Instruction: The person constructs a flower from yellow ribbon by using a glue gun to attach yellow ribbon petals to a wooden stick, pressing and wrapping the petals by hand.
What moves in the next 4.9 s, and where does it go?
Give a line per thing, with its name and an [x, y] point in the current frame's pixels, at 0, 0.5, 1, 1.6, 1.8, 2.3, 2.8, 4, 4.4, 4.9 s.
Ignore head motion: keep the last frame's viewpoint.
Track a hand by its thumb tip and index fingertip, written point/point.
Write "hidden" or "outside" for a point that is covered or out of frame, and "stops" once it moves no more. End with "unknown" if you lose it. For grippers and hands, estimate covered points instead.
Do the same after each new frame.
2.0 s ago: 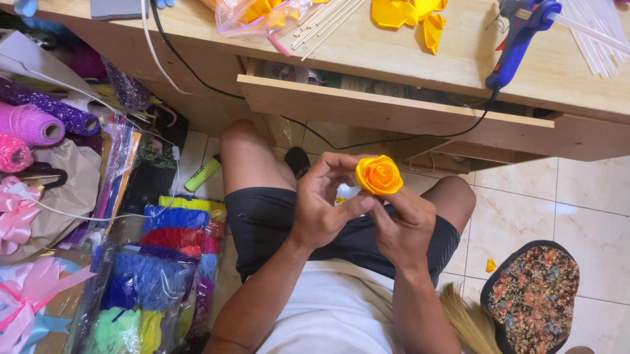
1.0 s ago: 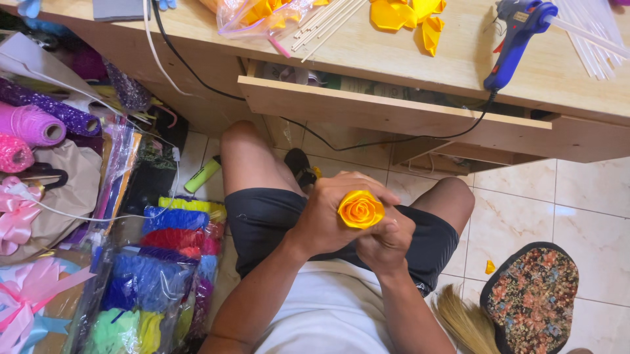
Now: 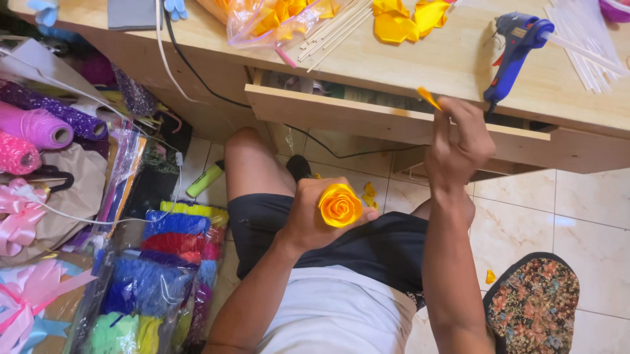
yellow ribbon rose on a wooden stick: [340, 206] [341, 198] [317, 184] [313, 178] [315, 178] [311, 177] [304, 176] [337, 204] [348, 204] [358, 205]
blue hot glue gun: [515, 49] [515, 49] [518, 48] [435, 195] [431, 191] [416, 195] [402, 210] [516, 53] [499, 61] [499, 61]
yellow ribbon petal: [428, 97] [388, 193] [364, 169] [358, 163] [358, 163] [353, 160] [344, 157] [377, 197] [381, 195] hidden
left hand: [374, 214]/[354, 210] [373, 207]/[369, 188] [352, 183]/[345, 175] [344, 174]/[339, 164] [344, 176]/[340, 166] [342, 174]/[336, 164] [336, 171]/[330, 164] [369, 214]/[362, 198] [365, 206]/[361, 203] [374, 211]/[346, 214]
right hand: [441, 103]/[439, 99] [392, 192]/[399, 178] [495, 58]/[505, 76] [407, 200]/[409, 203] [409, 195]/[408, 204] [404, 198]/[406, 209] [385, 210]/[394, 220] [481, 76]/[514, 71] [406, 175]/[429, 155] [346, 220]/[356, 179]

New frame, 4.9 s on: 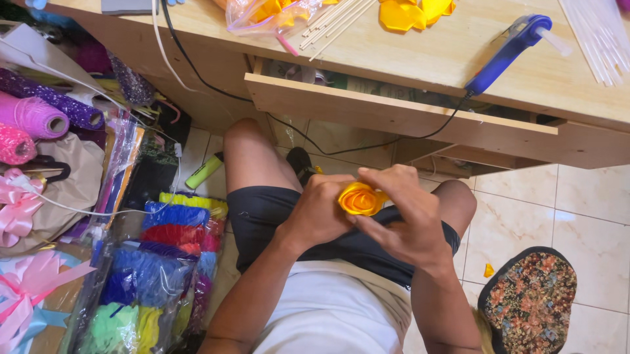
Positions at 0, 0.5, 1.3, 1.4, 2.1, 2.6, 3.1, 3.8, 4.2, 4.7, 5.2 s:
yellow ribbon rose on a wooden stick: [361, 199] [364, 187] [406, 189] [400, 191] [393, 190] [393, 188] [388, 184] [386, 185] [379, 182] [378, 178] [370, 180]
yellow ribbon petal: hidden hidden [358, 180] [359, 182] [368, 186] [370, 191] [368, 190] hidden hidden hidden hidden
left hand: [377, 206]/[349, 208] [370, 192]/[344, 203] [357, 181]/[354, 183] [359, 181]/[358, 184] [369, 188]/[370, 190] [377, 200]/[374, 198] [373, 206]/[370, 192] [383, 210]/[366, 187] [372, 197]/[343, 175] [378, 203]/[351, 168] [370, 191]/[339, 163]
right hand: [349, 214]/[360, 172] [355, 200]/[356, 189] [389, 193]/[390, 188] [387, 194]/[386, 189] [389, 195]/[389, 188] [384, 196]/[384, 189] [384, 195]/[381, 188] [381, 196]/[382, 186] [370, 194]/[372, 184] [370, 200]/[369, 190] [360, 202]/[359, 198]

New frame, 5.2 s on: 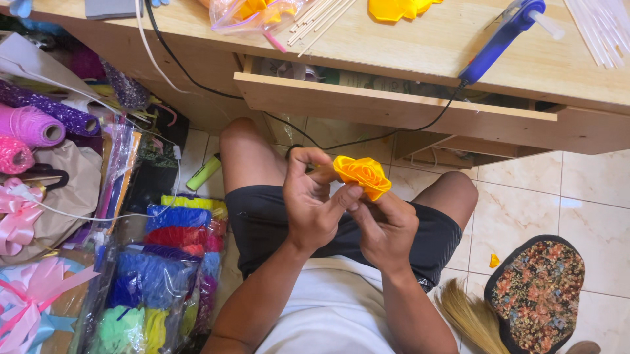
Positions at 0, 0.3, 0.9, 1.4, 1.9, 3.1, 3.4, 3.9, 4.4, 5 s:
yellow ribbon rose on a wooden stick: [362, 176] [378, 181] [371, 199] [350, 213] [304, 192] [322, 177] [307, 174] [300, 166] [306, 172] [298, 172]
blue hot glue gun: [504, 35] [504, 35] [504, 35] [504, 35] [504, 35] [504, 35] [504, 35] [474, 120] [410, 183] [405, 182]
yellow ribbon petal: [388, 8] [388, 8] [388, 8] [388, 8] [388, 8] [369, 164] [353, 163] [344, 152] [348, 156] [342, 154]
left hand: [361, 188]/[330, 160] [381, 226]/[352, 155] [386, 245]/[373, 160] [388, 235]/[385, 212] [350, 202]/[331, 192] [358, 176]/[353, 171] [341, 170]/[333, 157] [333, 162]/[322, 148] [339, 167]/[332, 159] [335, 164]/[328, 156]
right hand: [353, 199]/[352, 195] [362, 195]/[362, 197] [348, 226]/[364, 212] [354, 220]/[357, 212] [379, 98]/[381, 89] [378, 167]/[387, 158] [479, 31]/[524, 33] [449, 124]/[446, 127] [391, 191]/[389, 199] [391, 185]/[390, 196]

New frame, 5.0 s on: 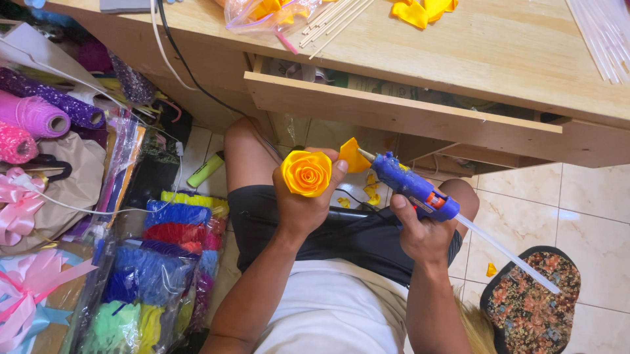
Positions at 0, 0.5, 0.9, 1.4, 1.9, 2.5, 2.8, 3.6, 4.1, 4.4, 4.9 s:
yellow ribbon rose on a wooden stick: [306, 173] [295, 171] [309, 186] [356, 201] [358, 209] [392, 192] [391, 183] [413, 181] [405, 188] [398, 191] [393, 190]
blue hot glue gun: [414, 187] [416, 192] [466, 155] [546, 33] [536, 39] stops
yellow ribbon petal: [352, 156] [345, 151] [369, 182] [392, 207] [393, 216] hidden hidden [359, 176] [357, 177] [363, 183] [369, 186]
left hand: [344, 166]/[337, 158] [333, 161]/[324, 153] [355, 187]/[348, 178] [385, 219]/[373, 199] [382, 225]/[370, 210] [373, 203]/[363, 205] [381, 205]/[365, 209] [352, 175]/[348, 159] [349, 174]/[345, 169] [358, 179]/[355, 173] [364, 182]/[363, 175]
right hand: [398, 190]/[396, 201] [402, 197]/[401, 209] [440, 159]/[442, 173] [514, 42]/[517, 48] [512, 114]/[518, 109] [371, 217]/[406, 152] [365, 201]/[370, 198] [402, 180]/[403, 179] [389, 194]/[390, 186] [384, 195]/[385, 186] [382, 194]/[383, 185]

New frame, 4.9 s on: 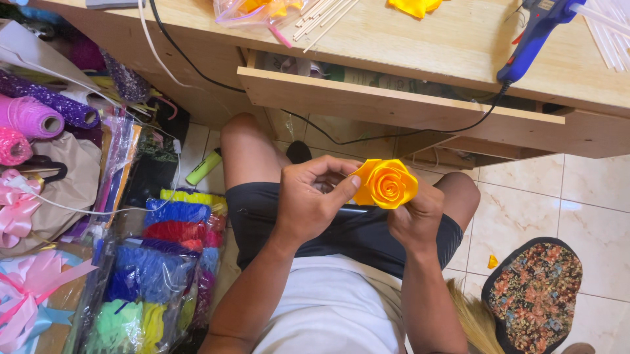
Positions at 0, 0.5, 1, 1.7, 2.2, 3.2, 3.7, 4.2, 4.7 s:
yellow ribbon rose on a wooden stick: [392, 185] [384, 183] [378, 179] [377, 172] [372, 165] [368, 163] [360, 194] [357, 203] [329, 201]
left hand: [361, 178]/[360, 171] [360, 182]/[363, 171] [354, 184]/[358, 163] [373, 194]/[357, 148] [367, 182]/[341, 147] [370, 188]/[355, 140] [391, 220]/[387, 180] [391, 218]/[381, 204] [371, 210]/[353, 211]
right hand: [380, 189]/[381, 180] [381, 191]/[378, 184] [377, 191]/[373, 184] [373, 191]/[369, 184] [366, 187]/[356, 196] [356, 189]/[353, 192] [368, 208]/[356, 210] [358, 208]/[353, 212] [349, 211]/[349, 204]

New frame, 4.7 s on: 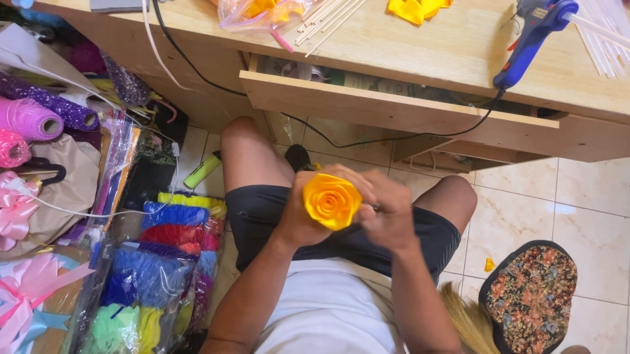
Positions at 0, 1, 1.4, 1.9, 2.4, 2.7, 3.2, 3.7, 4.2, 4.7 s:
yellow ribbon rose on a wooden stick: [332, 202] [329, 183] [338, 181] [327, 180] [310, 172] [313, 173] [314, 174] [311, 173] [304, 171] [319, 191]
blue hot glue gun: [533, 32] [533, 32] [533, 32] [539, 26] [443, 163] [428, 175] [424, 174] [420, 184] [412, 192] [499, 117]
yellow ribbon petal: [406, 11] [392, 124] [379, 177] [370, 169] [349, 153] [350, 154] [352, 153] [349, 150] [342, 146] [365, 173]
left hand: [373, 211]/[355, 211] [366, 180]/[355, 179] [364, 183]/[350, 193] [359, 181]/[350, 166] [336, 168]/[330, 170] [334, 170]/[327, 170] [338, 171]/[331, 165] [337, 171]/[327, 163] [330, 166]/[322, 162] [356, 191]/[347, 177]
right hand: [351, 212]/[350, 206] [397, 125]/[398, 129] [404, 164]/[397, 169] [514, 44]/[517, 55] [423, 172]/[410, 176] [409, 184]/[406, 189] [407, 183]/[406, 192] [407, 190]/[408, 198] [398, 197]/[401, 204] [483, 122]/[474, 135]

